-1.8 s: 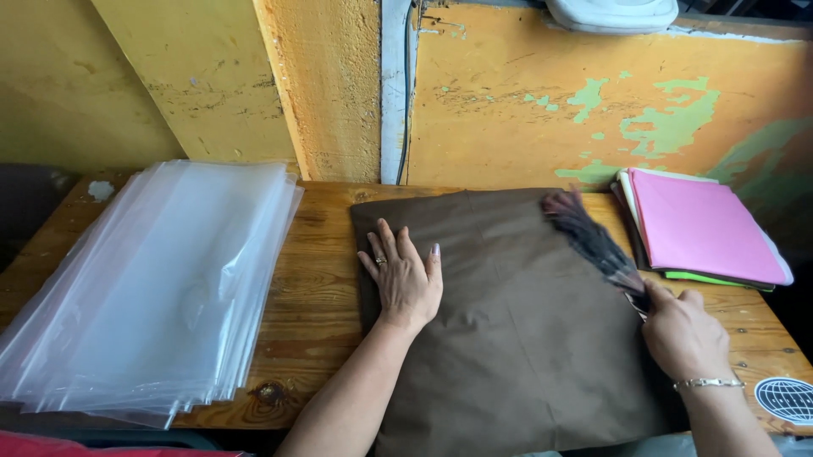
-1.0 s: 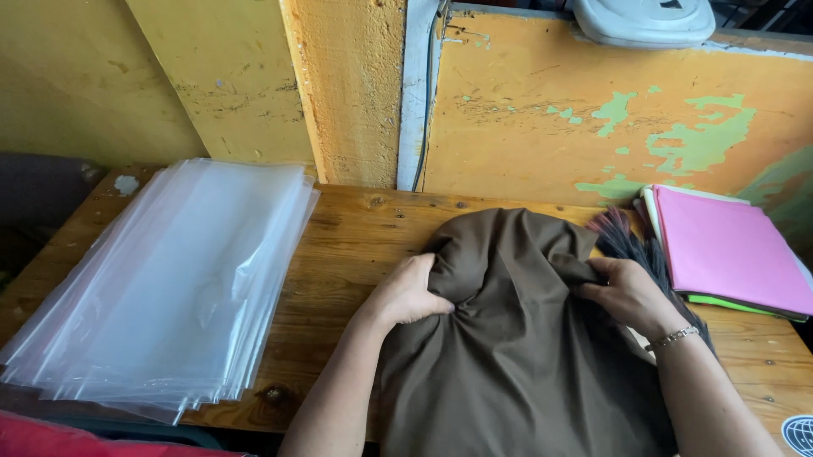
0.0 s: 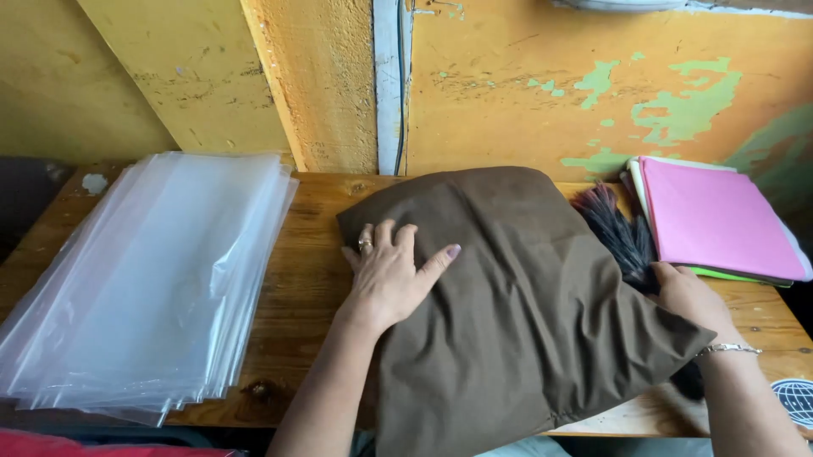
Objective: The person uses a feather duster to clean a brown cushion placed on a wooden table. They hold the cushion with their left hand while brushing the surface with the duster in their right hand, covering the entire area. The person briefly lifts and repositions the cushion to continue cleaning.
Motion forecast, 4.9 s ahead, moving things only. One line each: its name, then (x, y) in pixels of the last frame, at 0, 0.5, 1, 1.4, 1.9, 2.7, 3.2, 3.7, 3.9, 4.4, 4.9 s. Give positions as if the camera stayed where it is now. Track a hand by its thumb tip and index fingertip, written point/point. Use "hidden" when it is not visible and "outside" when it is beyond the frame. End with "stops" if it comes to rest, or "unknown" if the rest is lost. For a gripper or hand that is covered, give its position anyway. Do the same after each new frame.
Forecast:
brown cushion: (514, 305) (497, 317) (517, 295) (523, 295) (530, 280) (511, 313) (500, 313) (491, 304) (500, 300) (493, 301) (480, 299)
black feather duster with red tip: (642, 273) (572, 251) (567, 225) (526, 236) (517, 283) (629, 277) (463, 271) (601, 270) (463, 287) (624, 277) (603, 289)
left hand: (453, 251)/(416, 236) (441, 234)/(408, 199) (455, 255)/(424, 214) (452, 263)/(419, 227) (446, 259)/(423, 264) (472, 292)/(435, 287) (421, 240)/(411, 221) (449, 252)/(429, 218) (447, 261)/(434, 216) (446, 251)/(424, 218) (447, 251)/(423, 217)
right hand: (637, 295)/(650, 271) (597, 290)/(575, 264) (573, 233)/(568, 227) (544, 250)/(535, 245) (547, 311)/(530, 275) (624, 284)/(633, 286) (484, 292)/(474, 257) (606, 252)/(600, 247) (492, 310)/(473, 269) (628, 284)/(628, 278) (615, 303)/(609, 279)

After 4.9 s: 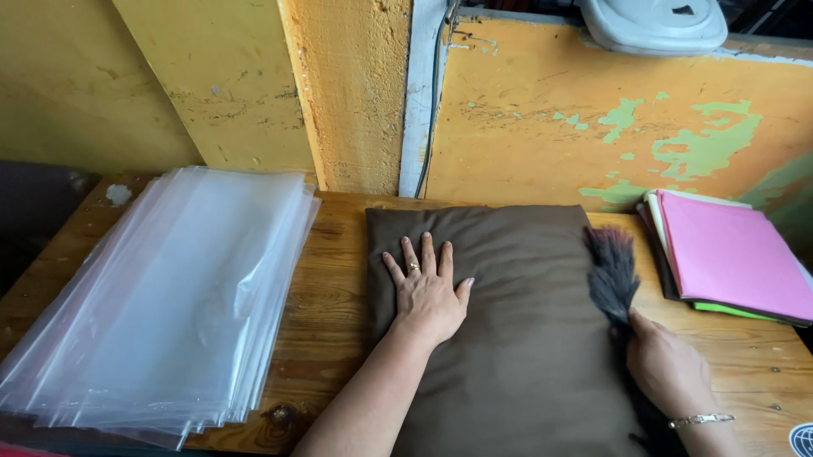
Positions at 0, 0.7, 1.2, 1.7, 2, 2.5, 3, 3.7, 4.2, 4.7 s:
brown cushion: (502, 330) (499, 333) (517, 334) (512, 335) (513, 335) (520, 362) (508, 342) (505, 339) (505, 340) (484, 340)
black feather duster with red tip: (622, 324) (600, 300) (556, 334) (686, 361) (661, 360) (582, 275) (619, 308) (625, 300) (620, 340) (484, 318)
left hand: (470, 279)/(446, 244) (466, 280)/(443, 244) (463, 277)/(439, 244) (466, 278)/(447, 248) (438, 275)/(442, 278) (491, 324)/(473, 304) (482, 275)/(456, 238) (475, 275)/(450, 242) (434, 277)/(439, 269) (474, 253)/(445, 218)
right hand: (636, 339)/(628, 314) (616, 302)/(605, 290) (585, 362)/(571, 318) (669, 383)/(680, 371) (660, 391)/(667, 388) (588, 291)/(591, 266) (637, 319)/(625, 302) (625, 297)/(622, 297) (614, 339)/(614, 341) (513, 341)/(496, 304)

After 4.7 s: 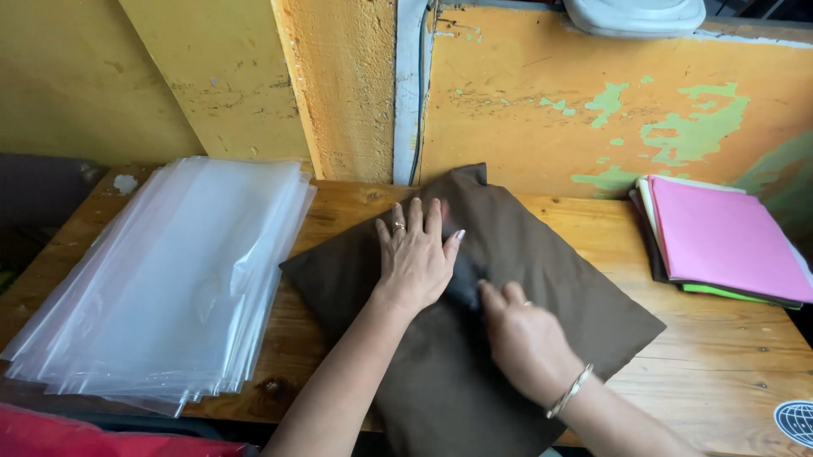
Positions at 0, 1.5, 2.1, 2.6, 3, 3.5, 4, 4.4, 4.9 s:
brown cushion: (470, 317) (501, 321) (500, 319) (484, 311) (485, 299) (491, 304) (499, 308) (489, 316) (497, 322)
black feather duster with red tip: (473, 298) (484, 298) (490, 310) (507, 280) (468, 289) (521, 268) (502, 327) (602, 308) (603, 331)
left hand: (461, 233)/(434, 200) (444, 271)/(432, 231) (430, 275)/(437, 225) (428, 230)/(392, 196) (434, 232)/(399, 196) (458, 247)/(431, 218) (435, 275)/(431, 225) (448, 252)/(439, 243) (451, 254)/(433, 231)
right hand: (500, 321)/(484, 285) (516, 324)/(492, 281) (521, 348)/(497, 300) (523, 293)/(506, 270) (467, 294)/(448, 266) (545, 286)/(530, 254) (528, 364)/(509, 317) (611, 331)/(616, 292) (612, 359)/(616, 315)

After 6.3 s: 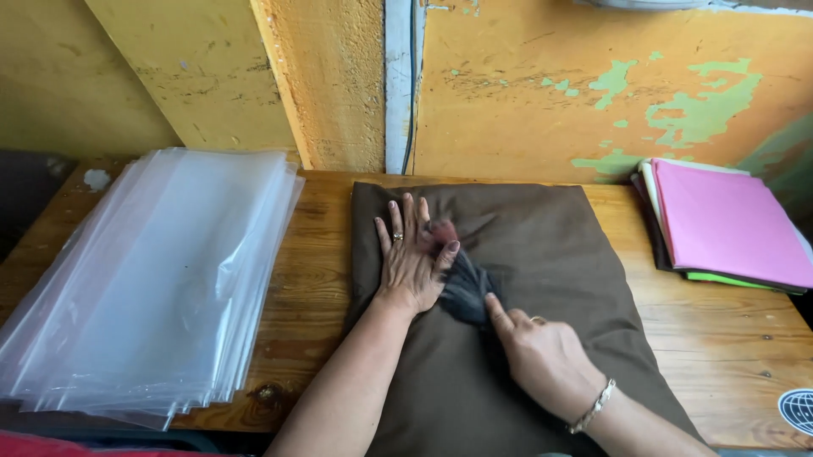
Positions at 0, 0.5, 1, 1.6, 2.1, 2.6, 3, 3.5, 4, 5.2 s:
brown cushion: (502, 311) (493, 309) (502, 310) (497, 315) (493, 319) (486, 298) (487, 289) stops
black feather duster with red tip: (483, 311) (548, 271) (659, 298) (681, 296) (681, 296) (681, 296) (681, 296) (669, 241) (502, 233) (552, 252)
left hand: (457, 245)/(422, 200) (469, 248)/(431, 200) (484, 269)/(439, 218) (507, 311)/(490, 254) (539, 257)/(514, 223) (507, 250)/(486, 220) (506, 244)/(479, 208) (565, 346)/(565, 299) (558, 344)/(557, 297) (558, 340)/(560, 293)
right hand: (519, 343)/(491, 299) (566, 283)/(560, 247) (677, 289)/(662, 263) (587, 282)/(581, 255) (526, 262)/(528, 229) (519, 255)/(524, 221) (599, 231)/(614, 212) (676, 253)/(677, 228) (520, 243)/(487, 226) (570, 259)/(545, 239)

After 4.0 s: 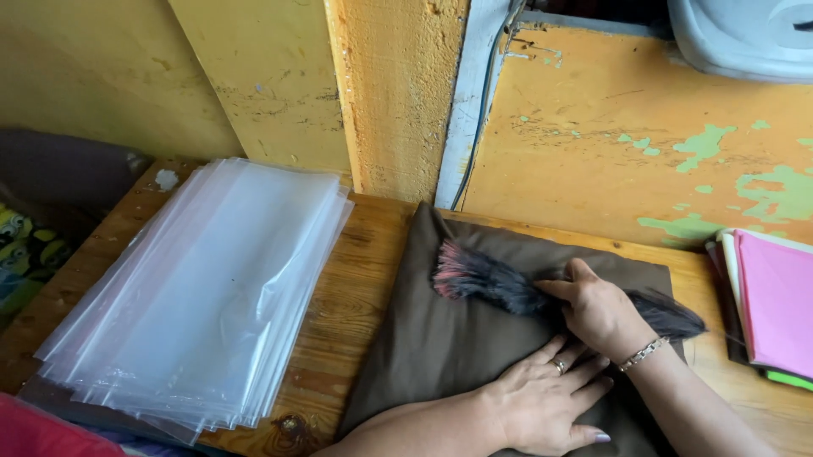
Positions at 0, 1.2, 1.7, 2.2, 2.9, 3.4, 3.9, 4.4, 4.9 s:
brown cushion: (523, 349) (528, 355) (522, 349) (525, 357) (524, 370) (523, 367) (523, 367) (526, 367) (537, 378)
black feather duster with red tip: (553, 294) (606, 321) (646, 361) (652, 399) (705, 419) (695, 427) (664, 383) (763, 399) (763, 399)
left hand: (605, 437)/(609, 377) (606, 433)/(612, 375) (564, 366)/(537, 322) (564, 366)/(543, 305) (564, 364)/(543, 305) (566, 366)/(545, 305) (565, 369)/(548, 310) (565, 365)/(543, 304) (565, 408)/(554, 332)
right hand: (571, 306)/(536, 282) (626, 332)/(600, 305) (656, 372)/(657, 364) (660, 428)/(652, 399) (720, 435)/(719, 420) (714, 438)/(713, 431) (670, 381)/(657, 357) (633, 395)/(670, 355) (660, 392)/(668, 353)

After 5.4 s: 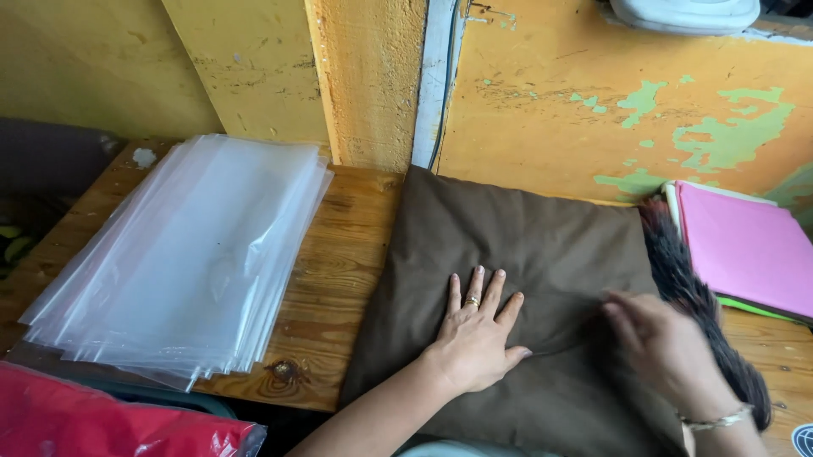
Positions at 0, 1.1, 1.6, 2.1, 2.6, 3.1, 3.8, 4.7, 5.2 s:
brown cushion: (514, 311) (497, 320) (496, 317) (490, 316) (501, 316) (500, 311) (494, 306) (498, 313) (505, 310)
black feather duster with red tip: (692, 302) (543, 335) (534, 302) (563, 267) (638, 296) (624, 315) (626, 343) (612, 333) (618, 324)
left hand: (529, 350)/(518, 294) (494, 319)/(475, 310) (525, 326)/(493, 270) (508, 291)/(460, 233) (510, 299)/(468, 255) (505, 302)/(492, 301) (518, 328)/(499, 293) (526, 330)/(500, 294) (544, 336)/(526, 296)
right hand: (610, 314)/(606, 298) (595, 372)/(562, 328) (577, 326)/(550, 294) (596, 303)/(580, 261) (657, 314)/(649, 285) (657, 340)/(643, 310) (677, 367)/(649, 343) (659, 360)/(632, 324) (668, 336)/(638, 314)

